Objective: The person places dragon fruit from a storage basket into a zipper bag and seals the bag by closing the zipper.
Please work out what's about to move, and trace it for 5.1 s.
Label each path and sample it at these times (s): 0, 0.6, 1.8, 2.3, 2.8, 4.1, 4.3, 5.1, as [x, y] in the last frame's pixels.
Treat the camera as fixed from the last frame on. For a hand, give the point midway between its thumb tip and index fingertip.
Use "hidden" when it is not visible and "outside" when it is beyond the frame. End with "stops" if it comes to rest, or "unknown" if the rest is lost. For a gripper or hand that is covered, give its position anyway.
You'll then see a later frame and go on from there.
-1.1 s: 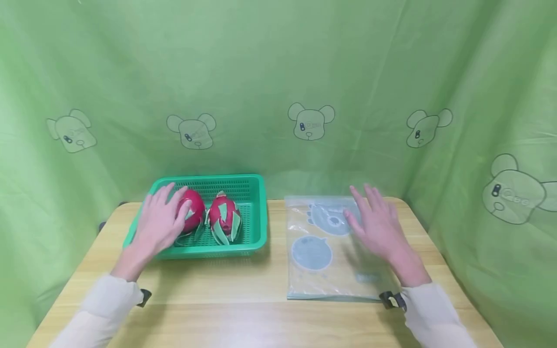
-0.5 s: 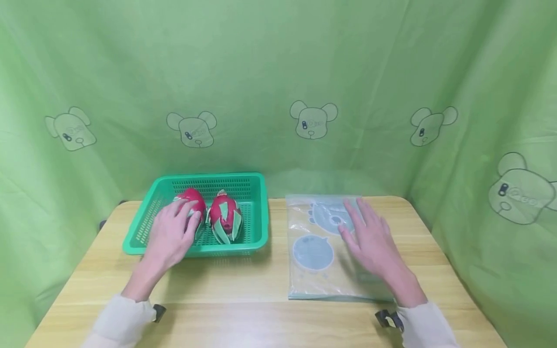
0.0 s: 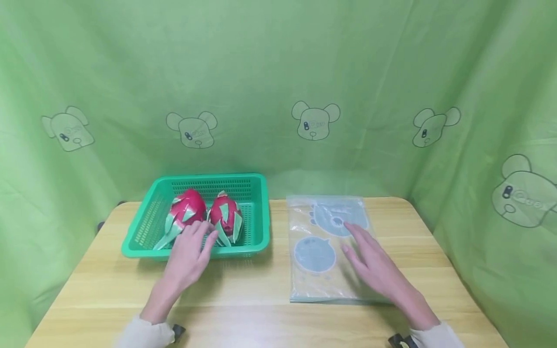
translucent zipper bag with blue print: [335, 248] [335, 248] [335, 248] [335, 248] [335, 243] [354, 227] [359, 226] [373, 227]
left hand: [231, 231] [241, 244] [243, 249] stops
right hand: [356, 232] [351, 251] [352, 284] [353, 272] [355, 258] [385, 208] [394, 205] [418, 200]

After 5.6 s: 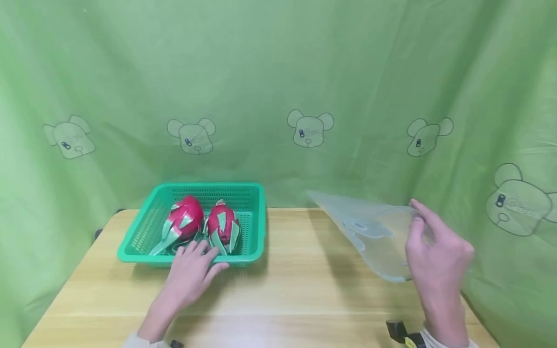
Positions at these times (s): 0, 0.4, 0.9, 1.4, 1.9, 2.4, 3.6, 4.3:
translucent zipper bag with blue print: [376, 232] [377, 229] [368, 231] [353, 233] [336, 234] [329, 235] [339, 233] [341, 243]
left hand: [238, 258] [237, 259] [234, 260] [301, 262] [320, 229] [314, 225] [315, 225] [312, 218]
right hand: [428, 207] [433, 207] [417, 208] [398, 209] [381, 212] [366, 215] [374, 191] [362, 204]

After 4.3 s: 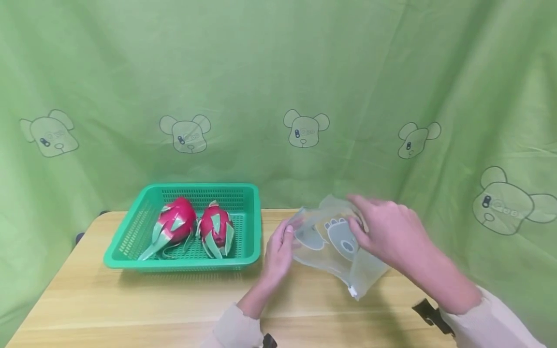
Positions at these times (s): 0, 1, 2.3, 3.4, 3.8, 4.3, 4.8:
translucent zipper bag with blue print: [338, 244] [342, 241] [348, 231] stops
left hand: [309, 219] [312, 228] [290, 216] [239, 215] [235, 219] stops
right hand: [360, 206] [374, 208] [380, 197] [377, 196] stops

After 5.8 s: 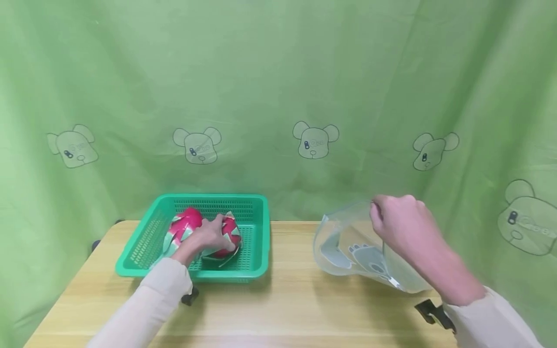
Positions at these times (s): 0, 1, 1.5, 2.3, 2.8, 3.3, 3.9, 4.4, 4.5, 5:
translucent zipper bag with blue print: [362, 247] [361, 250] [361, 251] [357, 249] [358, 245] [356, 243] [353, 245] [355, 247] [354, 247] [349, 249]
red dragon fruit: [224, 237] [223, 236] [220, 230] [208, 223] [205, 218] [208, 220] [213, 222] [222, 225] [222, 225] [227, 229]
left hand: [243, 232] [241, 232] [235, 225] [221, 218] [216, 216] [218, 220] [223, 223] [230, 226] [230, 225] [237, 229]
right hand: [392, 212] [391, 214] [388, 211] [385, 205] [389, 201] [390, 200] [387, 200] [387, 203] [386, 203] [383, 206]

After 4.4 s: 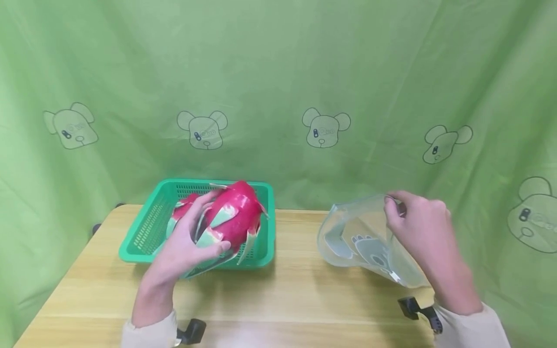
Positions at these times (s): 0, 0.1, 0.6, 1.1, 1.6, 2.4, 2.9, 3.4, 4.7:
translucent zipper bag with blue print: [366, 241] [364, 240] [359, 242] [357, 242] [360, 243] [360, 241] [358, 240] [356, 242] [354, 244]
red dragon fruit: [233, 217] [234, 216] [240, 220] [252, 226] [271, 227] [279, 221] [292, 227] [297, 229] [307, 234]
left hand: [240, 217] [240, 216] [248, 220] [260, 224] [280, 223] [287, 218] [300, 225] [306, 226] [314, 229]
right hand: [400, 197] [399, 197] [396, 200] [393, 203] [397, 209] [398, 211] [390, 212] [386, 213] [381, 211]

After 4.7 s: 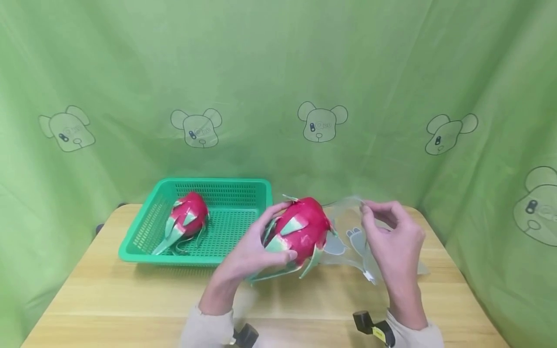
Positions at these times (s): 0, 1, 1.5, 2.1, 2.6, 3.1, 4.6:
translucent zipper bag with blue print: [350, 242] [354, 243] [355, 244] [364, 232] [363, 223] [356, 219] [345, 222]
red dragon fruit: [300, 232] [318, 241] [317, 239] [316, 242] [313, 246] [311, 238] [313, 241]
left hand: [308, 228] [325, 233] [326, 232] [327, 234] [329, 238] [324, 234] [325, 235]
right hand: [377, 207] [365, 211] [357, 215] [352, 217] [341, 223] [334, 228] [348, 229]

